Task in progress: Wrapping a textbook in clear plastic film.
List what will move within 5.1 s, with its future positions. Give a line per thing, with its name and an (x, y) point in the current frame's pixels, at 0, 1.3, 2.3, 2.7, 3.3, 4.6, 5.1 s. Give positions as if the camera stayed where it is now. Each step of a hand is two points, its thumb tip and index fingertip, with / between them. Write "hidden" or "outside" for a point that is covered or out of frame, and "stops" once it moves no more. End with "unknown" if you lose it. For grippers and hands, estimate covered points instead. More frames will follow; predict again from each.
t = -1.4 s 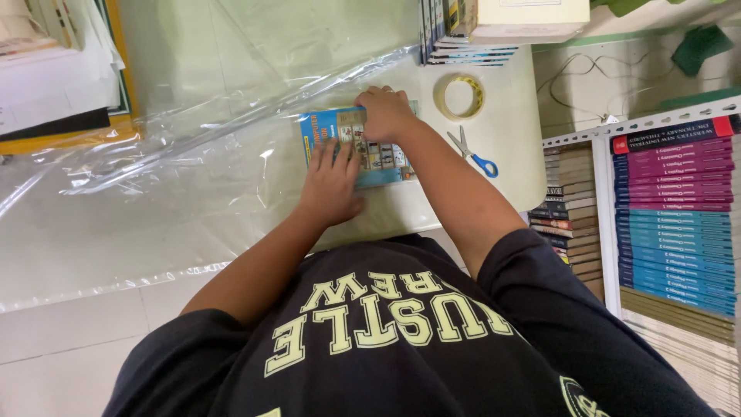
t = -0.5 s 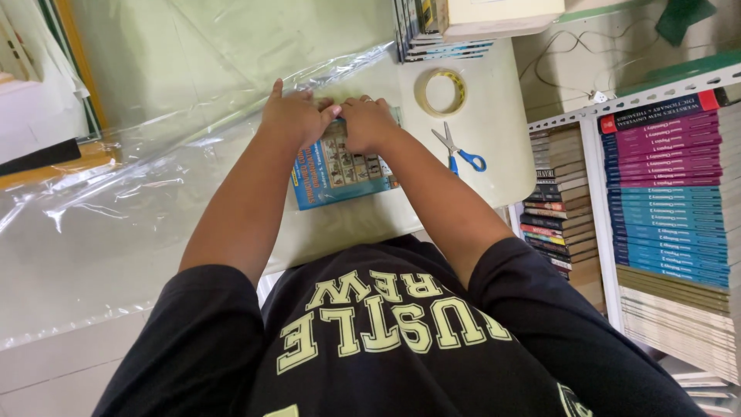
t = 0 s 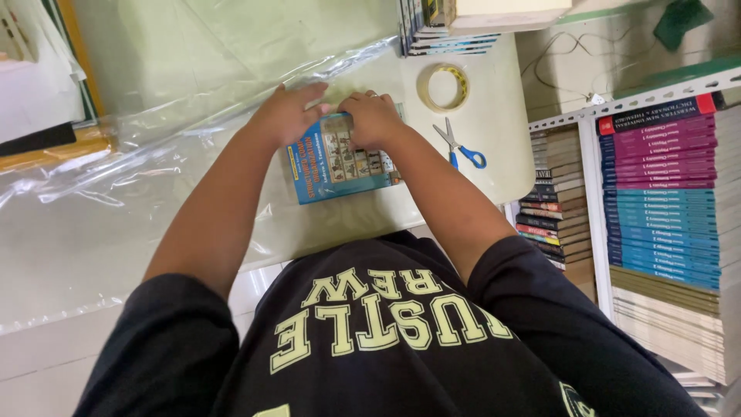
left hand: (325, 107)/(325, 85) (363, 180)/(345, 131) (356, 182)/(337, 132) (350, 183)/(331, 133) (309, 152)/(268, 100) (305, 150)/(264, 117) (313, 147)/(337, 123)
right hand: (353, 149)/(341, 112) (361, 153)/(354, 123) (365, 177)/(377, 130) (363, 172)/(382, 127) (377, 153)/(389, 141) (381, 154)/(389, 144) (395, 145)/(399, 142)

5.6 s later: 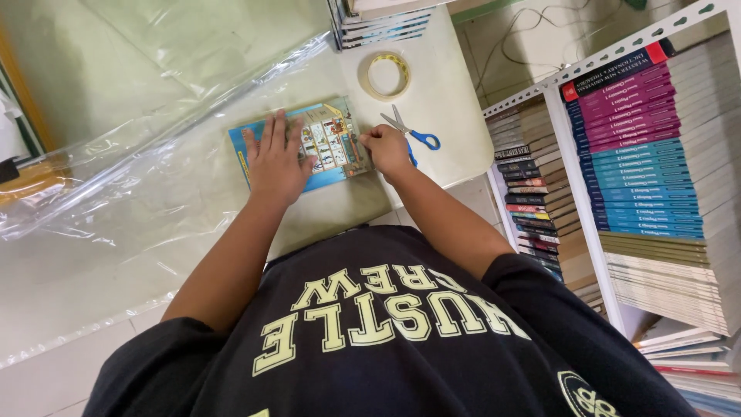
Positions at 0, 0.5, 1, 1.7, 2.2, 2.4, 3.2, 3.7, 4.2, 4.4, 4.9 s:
cut piece of clear plastic film: (301, 147) (297, 148) (298, 150) (308, 151) (307, 154) (305, 153) (297, 156) (287, 154) (290, 155) (297, 149) (307, 151)
left hand: (314, 159)/(298, 120) (259, 169)/(192, 138) (258, 176)/(205, 151) (261, 170)/(233, 111) (297, 159)/(280, 115) (295, 159)/(276, 116) (253, 135)/(254, 117) (309, 180)/(293, 138) (311, 185)/(290, 125) (315, 181)/(295, 127) (338, 187)/(328, 150)
right hand: (360, 137)/(363, 140) (364, 135)/(366, 137) (366, 136)/(367, 136) (366, 135)/(368, 133) (347, 135)/(343, 112) (313, 164)/(310, 127) (304, 170)/(304, 119) (321, 170)/(304, 120) (335, 157)/(314, 116) (343, 150)/(315, 114) (354, 148)/(332, 113)

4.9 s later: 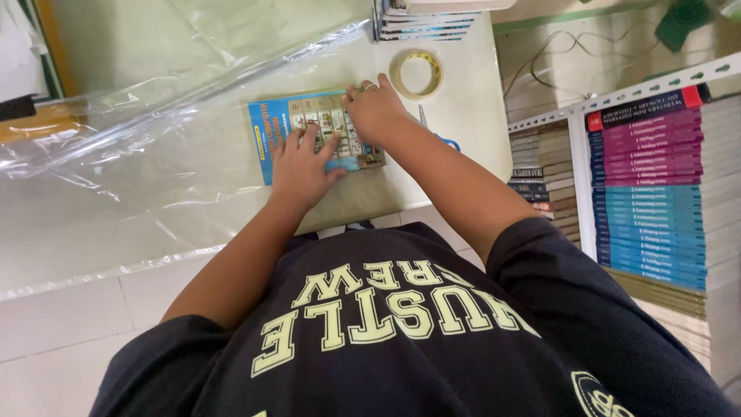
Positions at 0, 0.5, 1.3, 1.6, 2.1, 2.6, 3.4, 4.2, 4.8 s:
blue illustrated textbook: (316, 137) (312, 134) (283, 135) (285, 140) (287, 142) (286, 140) (278, 138) (271, 136) (269, 136)
cut piece of clear plastic film: (316, 134) (313, 132) (285, 132) (287, 137) (289, 139) (288, 138) (281, 137) (252, 136) (250, 144)
left hand: (343, 175)/(337, 136) (303, 132)/(269, 89) (243, 96)/(243, 93) (248, 98)/(242, 99) (252, 100)/(243, 102) (254, 99)/(243, 98) (269, 104)/(272, 91) (251, 140)/(262, 96) (245, 138)/(262, 90)
right hand: (364, 139)/(347, 100) (354, 140)/(336, 99) (318, 129)/(309, 86) (307, 99)/(308, 88) (310, 96)/(311, 91) (291, 107)/(295, 91) (286, 110)/(288, 103) (272, 126)/(273, 120) (267, 145)/(266, 138)

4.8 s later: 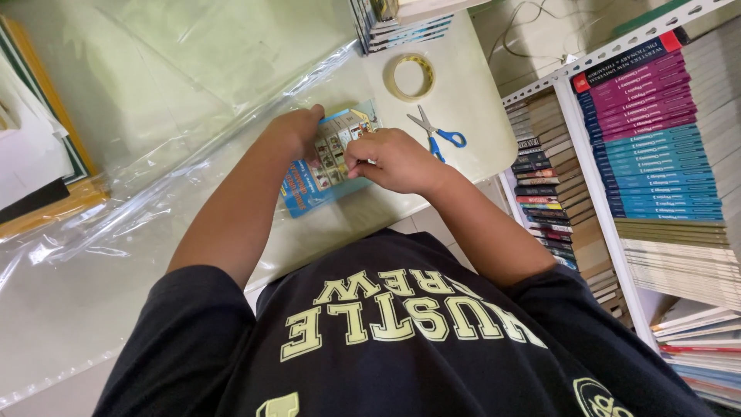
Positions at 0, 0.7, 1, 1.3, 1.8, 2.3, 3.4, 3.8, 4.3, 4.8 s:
blue illustrated textbook: (335, 162) (330, 157) (328, 154) (329, 147) (353, 143) (353, 143) (371, 149) (369, 149) (368, 146) (364, 150)
cut piece of clear plastic film: (339, 176) (345, 211) (341, 204) (331, 159) (339, 127) (352, 136) (369, 147) (367, 147) stops
left hand: (311, 168)/(318, 118) (306, 159)/(315, 117) (306, 145)/(314, 115) (319, 118)/(307, 81) (294, 105)/(284, 99) (323, 128)/(323, 112) (371, 160)/(343, 117) (371, 161)/(340, 118) (385, 180)/(338, 116) (384, 184)/(337, 117)
right hand: (354, 174)/(355, 167) (380, 236)/(382, 228) (375, 219)/(376, 213) (349, 139)/(352, 130) (343, 78)/(348, 70) (359, 85)/(357, 76) (373, 149)/(367, 109) (373, 151)/(371, 104) (372, 152)/(369, 104) (367, 153)/(355, 101)

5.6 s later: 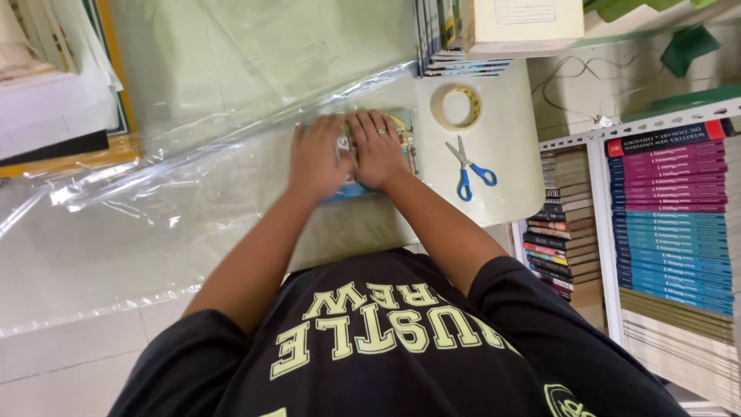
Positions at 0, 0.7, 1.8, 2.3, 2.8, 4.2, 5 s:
blue illustrated textbook: (357, 154) (355, 157) (353, 161) (359, 166) (363, 174) (349, 169) (349, 169)
cut piece of clear plastic film: (357, 152) (354, 156) (353, 159) (357, 163) (361, 171) (349, 166) (348, 166)
left hand: (352, 162)/(340, 121) (352, 115)/(339, 92) (352, 188)/(336, 145) (357, 188)/(341, 146) (357, 183)/(348, 150) (356, 180)/(330, 138) (362, 177)/(335, 137)
right hand: (346, 154)/(351, 114) (337, 151)/(346, 117) (345, 158)/(351, 113) (353, 177)/(361, 128) (360, 182)/(368, 134) (408, 170)/(410, 176) (414, 194)/(417, 193)

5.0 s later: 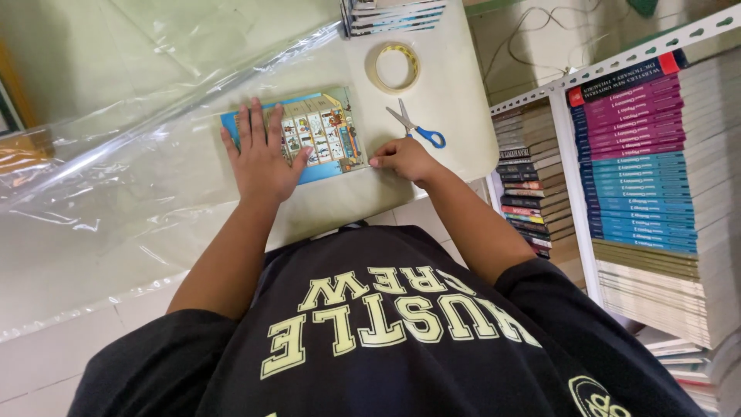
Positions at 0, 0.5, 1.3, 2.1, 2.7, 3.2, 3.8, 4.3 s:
left hand: (311, 149)/(277, 107) (311, 150)/(278, 108) (311, 147)/(279, 104) (311, 146)/(278, 104) (263, 87)/(265, 81) (262, 94)/(269, 73) (281, 123)/(268, 84) (311, 146)/(278, 101)
right hand: (371, 164)/(375, 164) (358, 133)/(362, 137) (362, 132)/(362, 134) (362, 132)/(364, 135) (297, 124)/(288, 93) (285, 119)/(285, 88) (286, 118)/(287, 86) (319, 131)/(312, 93)

